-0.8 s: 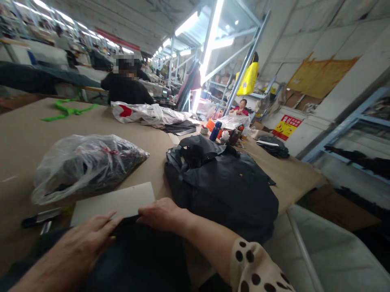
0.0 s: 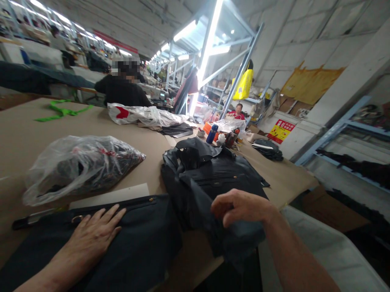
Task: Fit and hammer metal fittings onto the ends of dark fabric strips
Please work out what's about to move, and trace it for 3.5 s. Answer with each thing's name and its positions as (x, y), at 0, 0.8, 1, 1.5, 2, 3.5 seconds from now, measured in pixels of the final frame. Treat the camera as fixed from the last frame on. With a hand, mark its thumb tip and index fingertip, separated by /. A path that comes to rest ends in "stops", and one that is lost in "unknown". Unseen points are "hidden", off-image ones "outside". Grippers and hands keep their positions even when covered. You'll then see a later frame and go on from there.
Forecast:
dark fabric panel with zipper: (225, 227) (166, 258) outside (105, 273) (111, 256) (111, 256)
dark fabric panel with zipper: hidden hidden hidden (224, 195) (224, 195) (211, 204)
left hand: (115, 224)/(124, 212) (106, 286)/(130, 252) (84, 267)/(78, 279) (114, 210)/(112, 208) (93, 228)/(106, 218) (93, 228)/(105, 216)
right hand: (220, 199)/(214, 198) (186, 235)/(186, 241) (145, 248)/(144, 240) (157, 204)/(157, 208) (175, 187)/(171, 179) (223, 177)/(221, 176)

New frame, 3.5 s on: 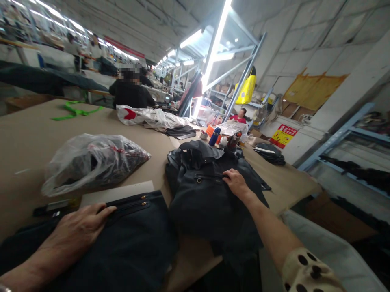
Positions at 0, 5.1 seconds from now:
left hand: (104, 218)/(114, 209) outside
right hand: (225, 177)/(224, 176) (139, 279)/(137, 276)

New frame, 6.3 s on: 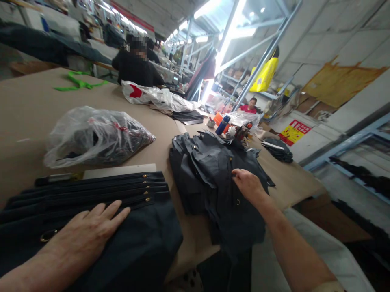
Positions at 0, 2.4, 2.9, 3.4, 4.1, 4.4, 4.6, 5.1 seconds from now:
dark fabric panel with zipper: (235, 199) (134, 233) (134, 233) hidden hidden hidden hidden hidden
dark fabric panel with zipper: hidden (229, 177) (209, 196) (109, 291) outside outside outside (106, 264)

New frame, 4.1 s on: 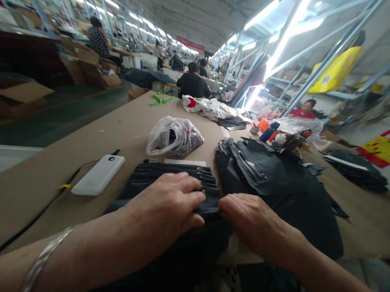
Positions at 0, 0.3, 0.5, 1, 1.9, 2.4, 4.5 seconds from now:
dark fabric panel with zipper: (183, 243) (192, 264) (166, 243) (178, 224) (182, 217) hidden hidden
dark fabric panel with zipper: (271, 169) (271, 169) (271, 169) (271, 169) (252, 176) (180, 234) hidden
left hand: (198, 215)/(203, 203) (175, 234)/(164, 244) (178, 197)/(169, 201) (174, 199)/(187, 199) (193, 186)/(199, 177) unknown
right hand: (226, 217)/(226, 224) (227, 234)/(223, 222) (214, 200)/(217, 207) (209, 191)/(210, 193) (248, 150)/(242, 154) (214, 203)/(208, 191) (211, 200)/(214, 205)

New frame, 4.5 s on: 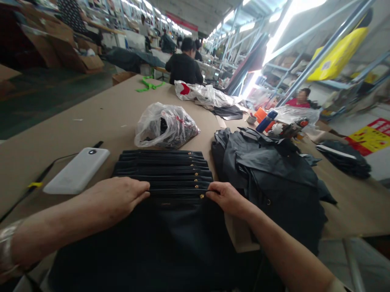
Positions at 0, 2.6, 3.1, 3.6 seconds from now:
dark fabric panel with zipper: hidden (257, 172) (241, 187) (155, 259)
left hand: (149, 191)/(144, 197) (164, 204)/(181, 202) (193, 204)/(200, 181) (144, 205)/(139, 212)
right hand: (207, 194)/(210, 199) (275, 157)/(271, 156) (300, 201)/(289, 192) (203, 207)/(206, 211)

